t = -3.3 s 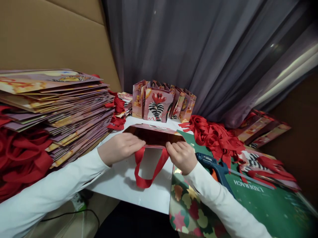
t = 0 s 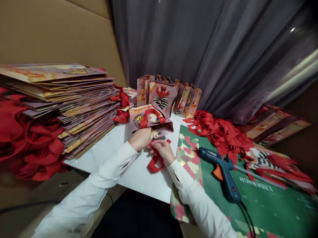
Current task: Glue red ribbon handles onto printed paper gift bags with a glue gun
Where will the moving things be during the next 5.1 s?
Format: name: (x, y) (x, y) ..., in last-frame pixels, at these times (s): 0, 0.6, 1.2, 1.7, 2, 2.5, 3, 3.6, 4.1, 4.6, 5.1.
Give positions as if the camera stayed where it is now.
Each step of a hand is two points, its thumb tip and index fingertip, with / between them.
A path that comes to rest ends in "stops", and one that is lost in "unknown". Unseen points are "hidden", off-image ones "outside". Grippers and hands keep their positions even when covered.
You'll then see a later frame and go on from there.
red ribbon handle: (155, 166) (155, 166) (155, 167) (154, 167) (155, 168) (155, 167) (155, 167) (155, 168) (156, 166) (159, 157) (183, 171)
left hand: (150, 137)/(151, 134) (149, 135)/(150, 134) (150, 135)/(150, 136) (151, 136)/(151, 137) (152, 137)/(151, 138) (152, 137)/(152, 136) (152, 137)/(154, 135) (154, 135)/(155, 133) (155, 137)/(157, 136) (151, 131)/(154, 127) (149, 132)/(152, 128)
right hand: (150, 142)/(153, 144) (150, 142)/(153, 144) (150, 141)/(152, 145) (151, 141)/(153, 145) (152, 140)/(153, 146) (150, 143)/(154, 148) (153, 143)/(155, 146) (155, 141)/(157, 144) (154, 139)/(158, 143) (159, 152)/(157, 159) (222, 215)/(220, 217)

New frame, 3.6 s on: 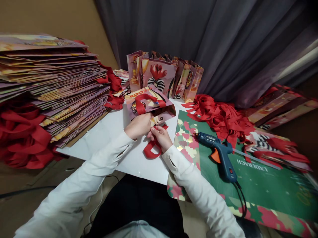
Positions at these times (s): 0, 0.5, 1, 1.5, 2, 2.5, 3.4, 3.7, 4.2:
pink printed paper gift bag with butterfly: (149, 105) (150, 104) (147, 102) (145, 100) (149, 111) (150, 111) (153, 110) stops
red ribbon handle: (152, 153) (152, 152) (155, 143) (180, 156) (169, 158) (165, 160) stops
left hand: (149, 121)/(151, 119) (151, 123)/(153, 122) (145, 117)/(149, 112) (144, 117)/(148, 113) (149, 130)/(153, 127) unknown
right hand: (150, 127)/(152, 131) (149, 125)/(154, 130) (154, 138)/(153, 145) (217, 195)/(215, 196) (173, 132)/(178, 139) (161, 128)/(164, 135) (162, 129)/(162, 135) (160, 129)/(161, 132) (163, 129)/(164, 131)

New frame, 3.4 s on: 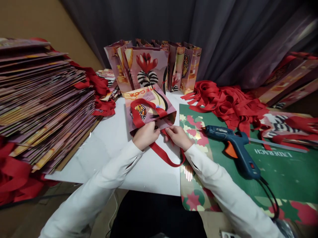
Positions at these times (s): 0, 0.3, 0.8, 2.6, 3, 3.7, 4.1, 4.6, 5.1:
pink printed paper gift bag with butterfly: (150, 109) (149, 108) (150, 107) (151, 111) (149, 116) (147, 116) (144, 115) stops
red ribbon handle: (174, 164) (174, 164) (174, 166) (170, 167) (169, 167) (168, 170) (168, 170) (170, 148) (169, 147)
left hand: (158, 129)/(155, 130) (159, 128)/(155, 130) (159, 128)/(156, 130) (160, 131)/(163, 128) (151, 139)/(149, 139) (141, 152)/(151, 142) (137, 156)/(151, 146) (137, 154)/(150, 143) (137, 154)/(150, 142)
right hand: (164, 129)/(165, 136) (161, 131)/(163, 134) (164, 129)/(166, 132) (170, 124)/(178, 106) (168, 122)/(164, 118) (165, 113)/(163, 110) (166, 113)/(161, 112) (159, 168)/(150, 155) (155, 177)/(149, 163)

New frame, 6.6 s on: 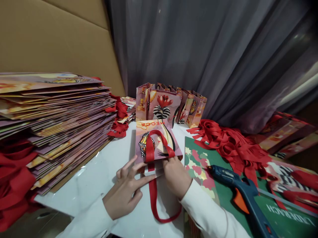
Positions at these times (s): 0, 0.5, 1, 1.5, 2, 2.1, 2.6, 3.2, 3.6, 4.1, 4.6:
blue glue gun with orange trigger: (243, 190) (243, 190) (243, 190) (243, 190) (243, 190) (243, 190) (242, 187) (258, 179) (189, 173) (170, 167) (171, 167)
left hand: (135, 188)/(155, 174) (135, 189)/(156, 175) (135, 187)/(157, 175) (135, 185)/(157, 174) (136, 186)/(157, 175) (136, 185)/(156, 175) (137, 185)/(155, 177) (138, 186)/(155, 178) (137, 187)/(155, 178) (136, 190)/(152, 181) (135, 189)/(153, 180)
right hand: (165, 169)/(161, 168) (165, 171)/(165, 173) (199, 177)/(199, 186) (174, 178)/(170, 173) (186, 182)/(188, 191) (195, 191)/(198, 203) (238, 203)/(250, 206) (253, 199)/(229, 190) (195, 196)/(189, 183) (174, 186)/(170, 177) (175, 184)/(171, 175)

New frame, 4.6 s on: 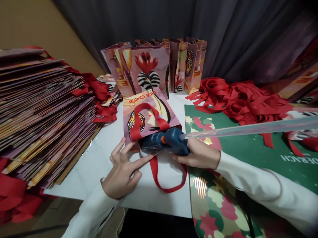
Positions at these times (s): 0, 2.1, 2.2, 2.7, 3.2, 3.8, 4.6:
pink printed paper gift bag with butterfly: (150, 117) (139, 120) (139, 120) (136, 121) (137, 121) (143, 118) (143, 118)
blue glue gun with orange trigger: (168, 141) (187, 139) (186, 140) (180, 138) (216, 137) (168, 139) (171, 139)
left hand: (136, 168)/(152, 156) (144, 169)/(157, 154) (145, 169)/(156, 155) (146, 168)/(156, 154) (144, 170)/(156, 155) (137, 168)/(153, 157) (138, 168)/(155, 155)
right hand: (175, 157)/(170, 149) (195, 150)/(200, 146) (196, 149)/(201, 149) (195, 151)/(196, 149) (218, 158)/(210, 145) (178, 155)/(174, 143) (183, 153)/(181, 143)

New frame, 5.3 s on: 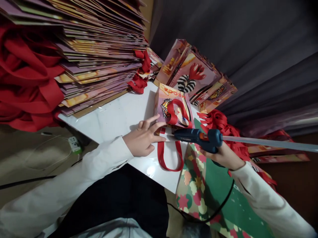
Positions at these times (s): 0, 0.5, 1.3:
blue glue gun with orange trigger: (202, 138) (204, 138) (195, 137)
left hand: (151, 143)/(166, 141) (153, 144)/(166, 141) (154, 144)/(173, 138)

